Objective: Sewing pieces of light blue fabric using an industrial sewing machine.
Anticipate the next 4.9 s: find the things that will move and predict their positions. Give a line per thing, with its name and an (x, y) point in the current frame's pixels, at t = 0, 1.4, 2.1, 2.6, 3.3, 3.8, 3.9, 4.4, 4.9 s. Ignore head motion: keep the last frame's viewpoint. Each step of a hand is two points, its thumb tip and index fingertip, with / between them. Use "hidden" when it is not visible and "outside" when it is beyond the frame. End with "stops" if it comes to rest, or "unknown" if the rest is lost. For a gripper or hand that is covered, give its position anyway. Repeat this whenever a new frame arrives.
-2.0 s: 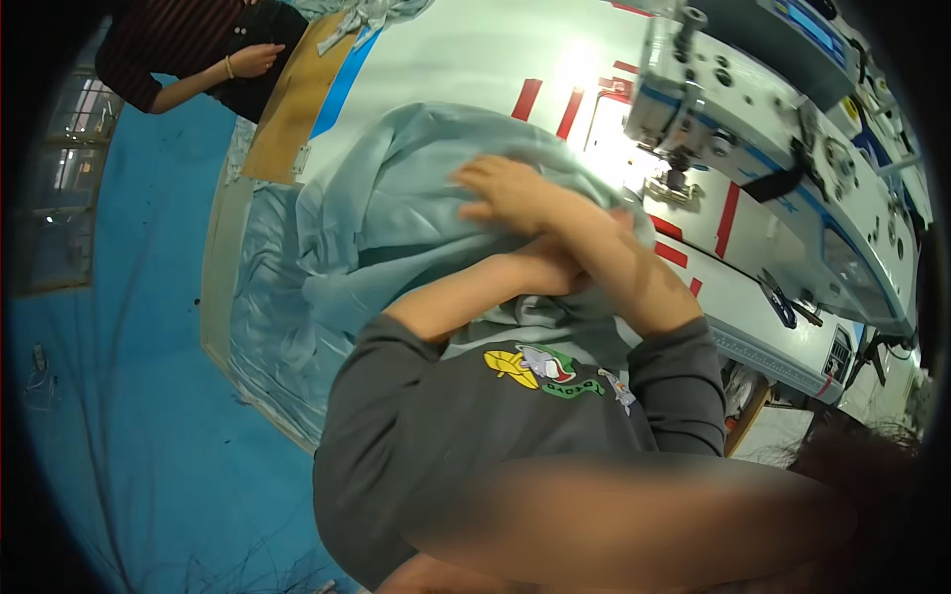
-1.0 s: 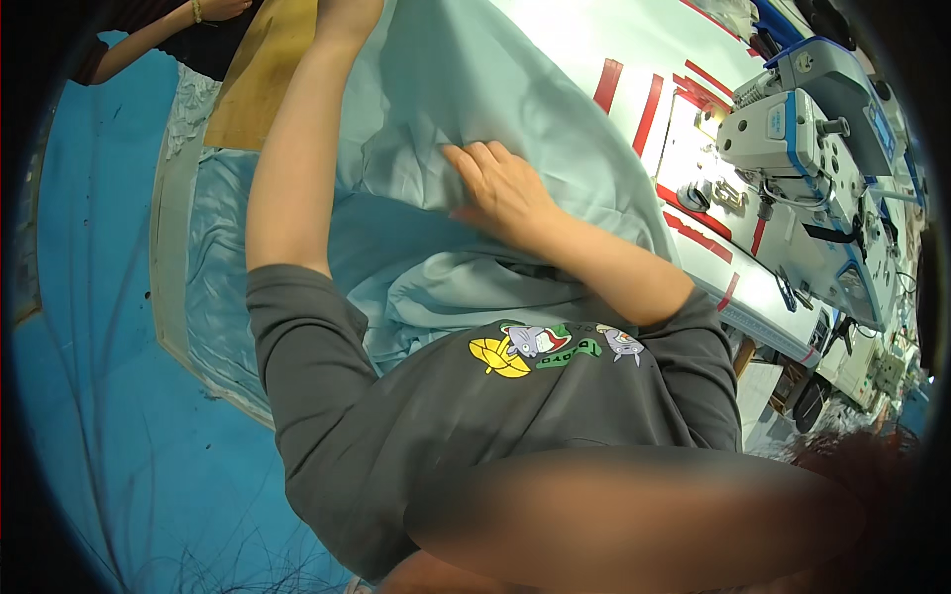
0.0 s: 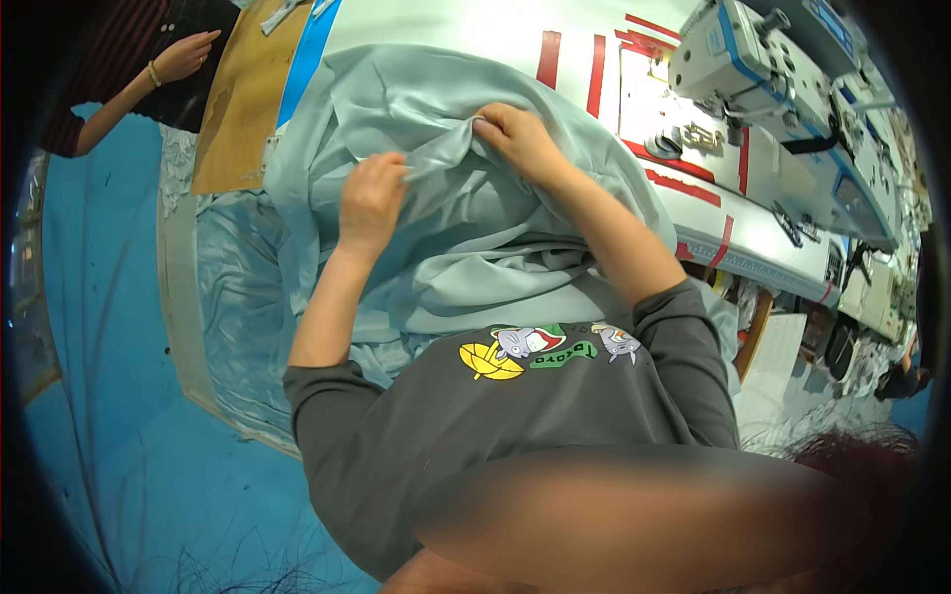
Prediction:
light blue fabric: (461, 200) (556, 170) (596, 194) (601, 199) (607, 206) (607, 199) (611, 199) (588, 190) (601, 203)
left hand: (413, 185)/(405, 157) outside (588, 213)/(637, 154) (623, 188)/(649, 124) (639, 177)/(666, 144) (655, 156)/(663, 154) (659, 154)/(664, 152) (646, 155)/(652, 151) (650, 158)/(656, 155)
right hand: (477, 129)/(477, 125) (650, 176)/(654, 167) (651, 191)/(654, 161) (658, 204)/(676, 196) (661, 202)/(671, 190) (676, 185)/(682, 166) (688, 157)/(693, 141) (689, 123)/(679, 119) (663, 139)/(667, 132)

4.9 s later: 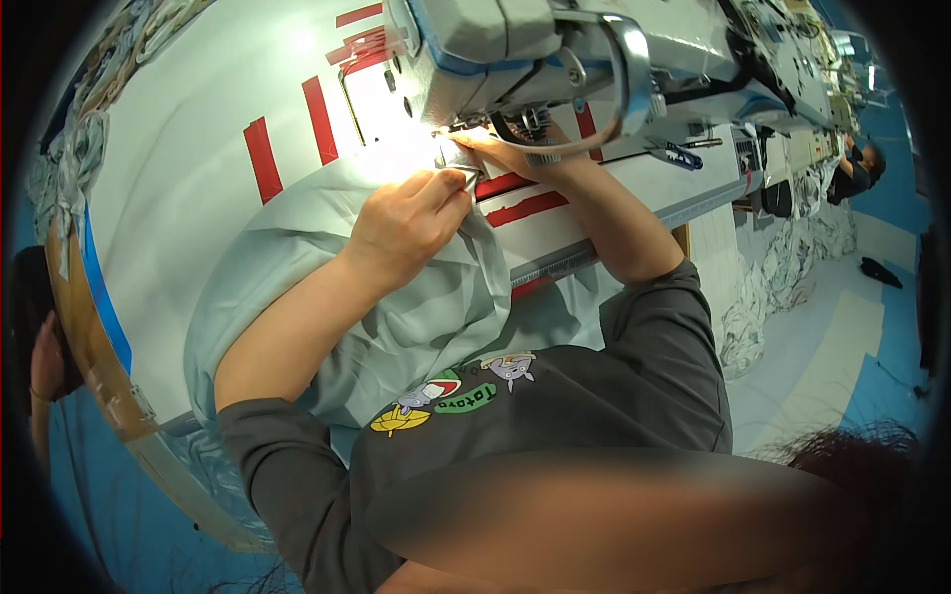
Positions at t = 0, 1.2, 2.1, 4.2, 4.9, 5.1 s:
light blue fabric: (416, 312) (407, 299) (389, 314) (492, 382) (450, 350) (497, 328)
left hand: (450, 206)/(455, 199) (441, 190)/(439, 189) (341, 265)/(314, 197) (150, 391)/(133, 373) (282, 355)/(262, 310) (330, 404)/(321, 392)
right hand: (465, 146)/(467, 131) (473, 102)/(471, 67) (402, 397)/(385, 339) (710, 404)/(690, 335) (574, 276)/(569, 258) (762, 405)/(773, 393)

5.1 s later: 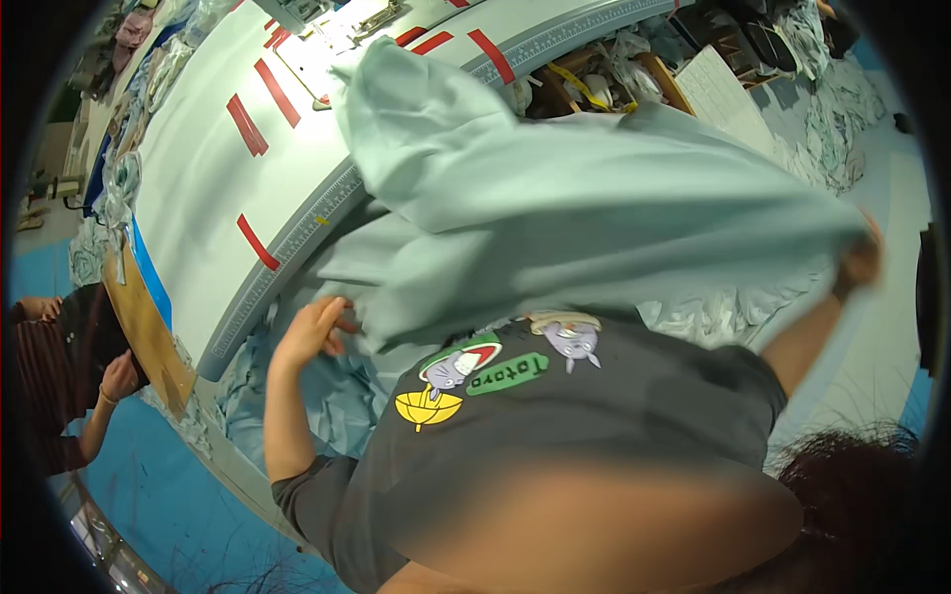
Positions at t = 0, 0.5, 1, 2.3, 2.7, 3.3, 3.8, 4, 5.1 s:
light blue fabric: (505, 215) (519, 220) (409, 218) (387, 186) (355, 199) (341, 168) (334, 182) stops
left hand: (338, 303)/(337, 302) (430, 178)/(418, 170) (252, 231)/(204, 212) (315, 201)/(260, 163) (257, 226)/(216, 202) (218, 168)/(189, 155) (265, 226)/(213, 205) (219, 210)/(186, 190) (254, 199)/(203, 193)
right hand: (836, 225)/(842, 205) (688, 216)/(701, 182) (548, 230)/(552, 227) (581, 272)/(583, 259) (609, 267)/(617, 253) (573, 250)/(580, 234) (566, 256)/(576, 239) (556, 260)/(566, 236) (557, 264)/(574, 246)

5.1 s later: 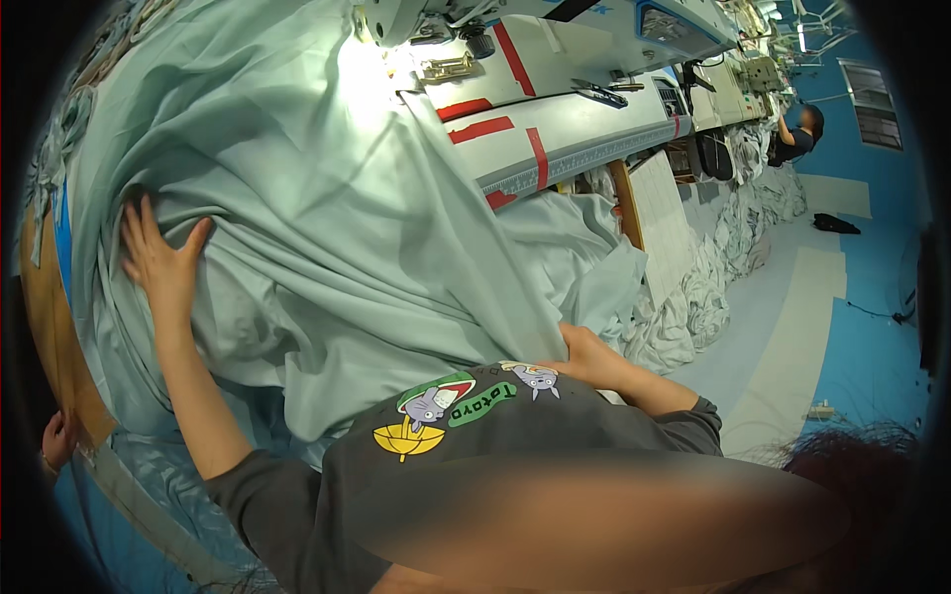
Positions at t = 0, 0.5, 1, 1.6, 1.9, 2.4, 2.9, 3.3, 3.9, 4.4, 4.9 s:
left hand: (204, 225)/(142, 198) (229, 243)/(165, 203) (208, 281)/(154, 238) (254, 284)/(196, 230) (243, 289)/(189, 237) (220, 255)/(181, 221) (261, 271)/(192, 225) (269, 269)/(208, 229) (260, 261)/(198, 237) (230, 246)/(180, 226) (259, 217)/(194, 177)
right hand: (538, 363)/(552, 348) (540, 361)/(540, 346) (543, 373)/(541, 359) (546, 371)/(542, 358) (547, 366)/(547, 353) (550, 362)/(560, 350) (551, 352)/(558, 338) (548, 351)/(551, 332) (546, 341)/(554, 327) (548, 318)/(550, 306) (518, 272)/(519, 264)

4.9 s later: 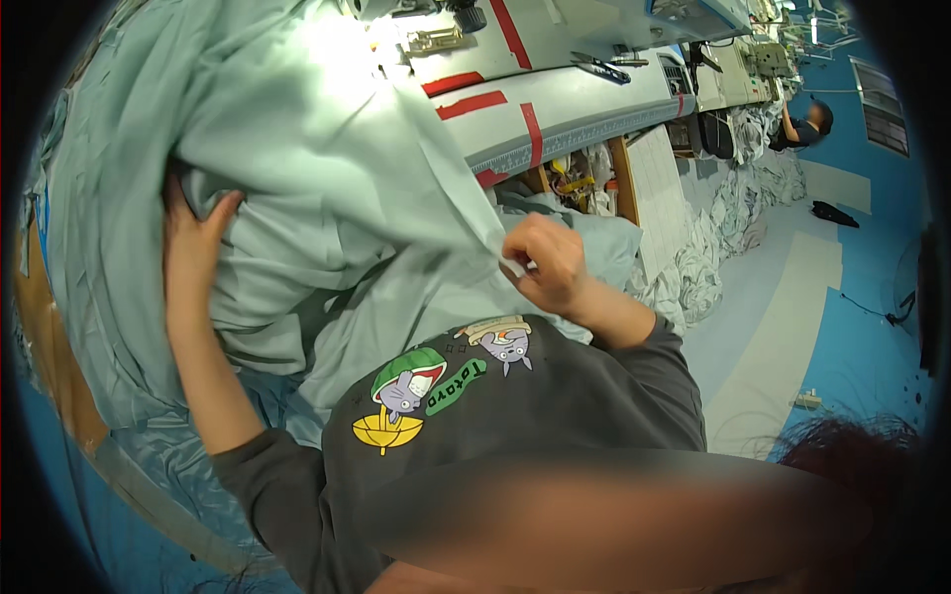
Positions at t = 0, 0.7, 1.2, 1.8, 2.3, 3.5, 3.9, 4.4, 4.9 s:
light blue fabric: (305, 215) (263, 170) (240, 154) (226, 145) (235, 164) (305, 182) (304, 194) (300, 172) (301, 164)
metal hemming guide: (388, 61) (388, 61) (388, 61) (391, 74) (515, 88) stops
left hand: (248, 195)/(181, 157) (230, 137)/(179, 88) (214, 94)/(167, 55) (205, 64)/(174, 41) (253, 245)/(263, 132) (280, 55)/(282, 38) (238, 36)/(237, 29) (313, 36)/outside (307, 30)/outside
right hand: (512, 253)/(512, 247) (445, 147)/(439, 133) (419, 99)/(419, 94) (445, 71)/(434, 61) (506, 82)/(507, 73) (382, 160)/(377, 146) (421, 174)/(427, 176) (427, 181)/(409, 136) (402, 154)/(398, 99)

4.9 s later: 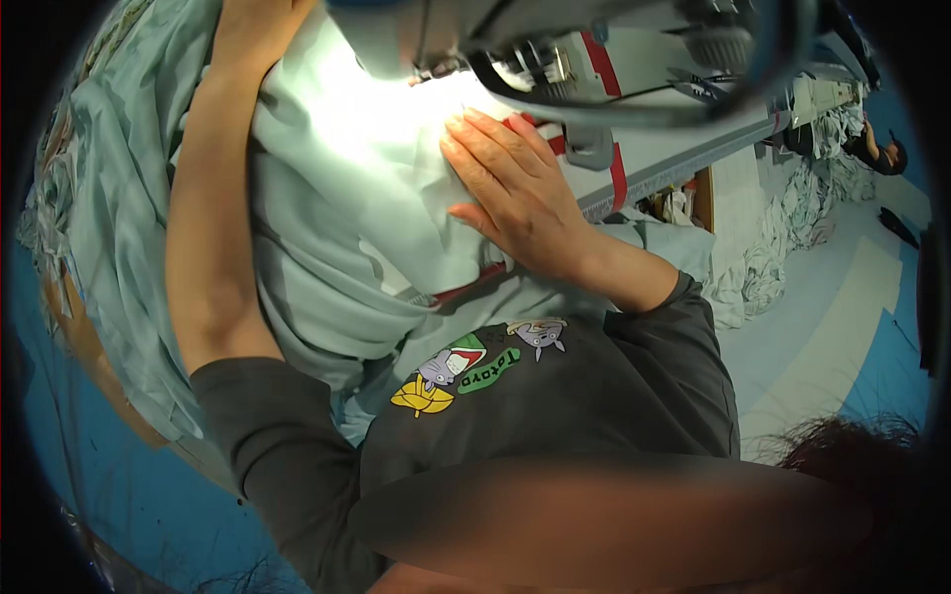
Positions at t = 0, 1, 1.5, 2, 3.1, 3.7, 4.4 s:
light blue fabric: (342, 223) (321, 276) (314, 264) (358, 230) (306, 251) (302, 245) (298, 244)
thread snips: (710, 92) (697, 81) (488, 174) (759, 187) (475, 163) stops
left hand: (324, 39)/outside (463, 265)/(474, 224) (469, 259)/(477, 212) (469, 250)/(476, 204) (468, 257)/(479, 209) (467, 255)/(479, 208) (468, 259)/(474, 203)
right hand: (458, 213)/(447, 147) (697, 91)/(700, 65) (526, 175)/(505, 150) (745, 178)/(742, 152) (504, 169)/(490, 146) (495, 164)/(479, 142) (501, 164)/(487, 143)

